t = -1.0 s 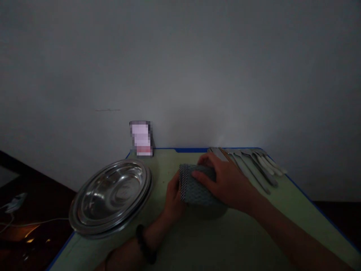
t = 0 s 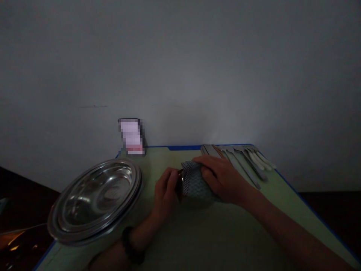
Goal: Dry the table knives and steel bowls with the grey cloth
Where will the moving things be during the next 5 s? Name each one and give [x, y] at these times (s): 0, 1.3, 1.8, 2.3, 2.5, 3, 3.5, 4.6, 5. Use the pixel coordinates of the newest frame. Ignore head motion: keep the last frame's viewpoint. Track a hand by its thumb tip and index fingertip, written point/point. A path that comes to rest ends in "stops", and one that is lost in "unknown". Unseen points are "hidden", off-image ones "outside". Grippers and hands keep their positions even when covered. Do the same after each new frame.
small steel bowl: [193, 190] [190, 184] [192, 192] [185, 184] [187, 183] [194, 192] stops
grey cloth: [197, 182] [203, 173] [199, 185] [200, 176] [202, 175] [201, 178] [197, 188] stops
left hand: [175, 171]/[178, 183] [167, 172]/[174, 177] [171, 168]/[171, 187] [160, 173]/[166, 172] [163, 172]/[169, 176] [179, 169]/[176, 186] [176, 173]/[171, 191] [183, 169]/[178, 189] [177, 168]/[172, 187]
right hand: [201, 167]/[191, 163] [196, 160]/[200, 171] [189, 171]/[202, 182] [198, 160]/[199, 174] [197, 159]/[200, 172] [193, 170]/[193, 172] [186, 176]/[199, 183] [186, 180]/[199, 187] [188, 176]/[201, 185]

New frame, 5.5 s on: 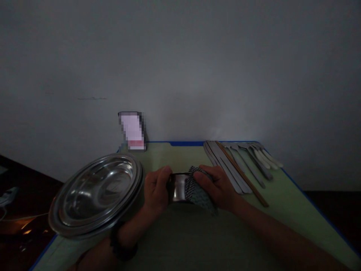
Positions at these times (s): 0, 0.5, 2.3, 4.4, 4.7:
small steel bowl: [188, 190] [194, 192] [196, 192] hidden [188, 185]
grey cloth: [200, 190] [202, 187] [202, 186] [199, 185] [203, 181]
left hand: [167, 166]/[164, 186] [182, 167]/[178, 187] [184, 163]/[181, 180] unknown
right hand: [193, 175]/[204, 187] [191, 172]/[204, 184] [190, 172]/[203, 185] [194, 172]/[204, 184] [195, 167]/[203, 180]

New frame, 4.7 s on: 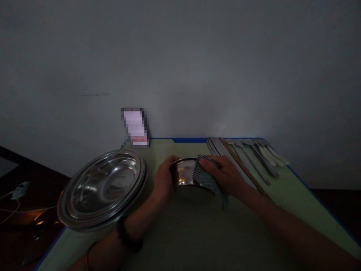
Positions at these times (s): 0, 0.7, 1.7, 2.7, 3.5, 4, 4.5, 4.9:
small steel bowl: [192, 181] [195, 189] [191, 181] hidden hidden [194, 180] [191, 169] [199, 181]
grey cloth: [208, 177] [204, 190] [204, 183] [209, 177] [200, 193] [208, 177] [213, 173] [214, 171]
left hand: [172, 162]/[178, 165] [194, 160]/[184, 179] [175, 157]/[175, 174] unknown
right hand: [199, 163]/[207, 176] [193, 175]/[201, 185] [196, 170]/[207, 182] [204, 162]/[211, 176] [191, 183]/[204, 191] [202, 168]/[213, 176] [211, 153]/[208, 165] [203, 155]/[204, 164]

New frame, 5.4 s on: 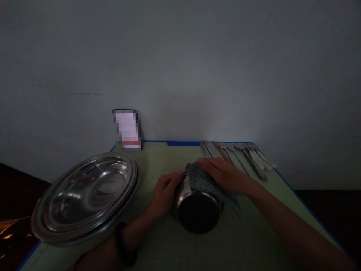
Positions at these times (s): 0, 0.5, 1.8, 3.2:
small steel bowl: [197, 204] [199, 213] [201, 207] [182, 178]
grey cloth: [205, 183] [216, 197] [215, 192] [206, 181]
left hand: [183, 172]/[178, 188] [185, 176]/[179, 193] [185, 176]/[179, 192] [164, 161]/[172, 165]
right hand: [198, 161]/[197, 177] [194, 175]/[195, 179] [192, 171]/[198, 182] [197, 155]/[195, 168]

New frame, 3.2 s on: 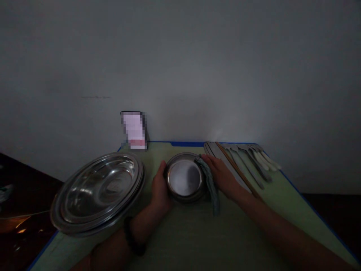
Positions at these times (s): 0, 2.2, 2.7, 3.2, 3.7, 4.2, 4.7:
small steel bowl: [186, 178] hidden [183, 183] [187, 186] [186, 187] [181, 183] [181, 183]
grey cloth: [209, 181] [187, 180] [189, 178] [194, 180] [195, 179] [191, 177] [190, 178]
right hand: [200, 156]/[199, 168] [189, 179]/[182, 168] [179, 201]/[176, 174] [180, 193]/[173, 181] [196, 171]/[189, 163] [190, 200]/[184, 168] [192, 195]/[181, 175]

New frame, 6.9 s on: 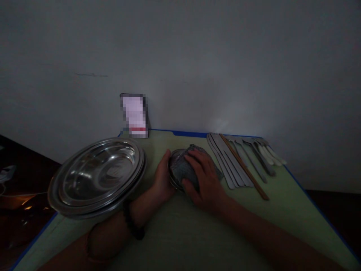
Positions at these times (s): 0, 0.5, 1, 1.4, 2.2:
small steel bowl: [185, 171] [189, 176] [208, 133] [201, 123] [191, 120]
grey cloth: [191, 167] [192, 171] [240, 110] [230, 123] [200, 106]
left hand: [172, 152]/[187, 153] [177, 151]/[188, 158] [201, 123]/[194, 134] [190, 93]/[185, 118] [172, 89]/[180, 115]
right hand: [186, 181]/[185, 157] [192, 164]/[185, 153] [250, 96]/[226, 92] [238, 100]/[211, 106] [205, 122]/[206, 87]

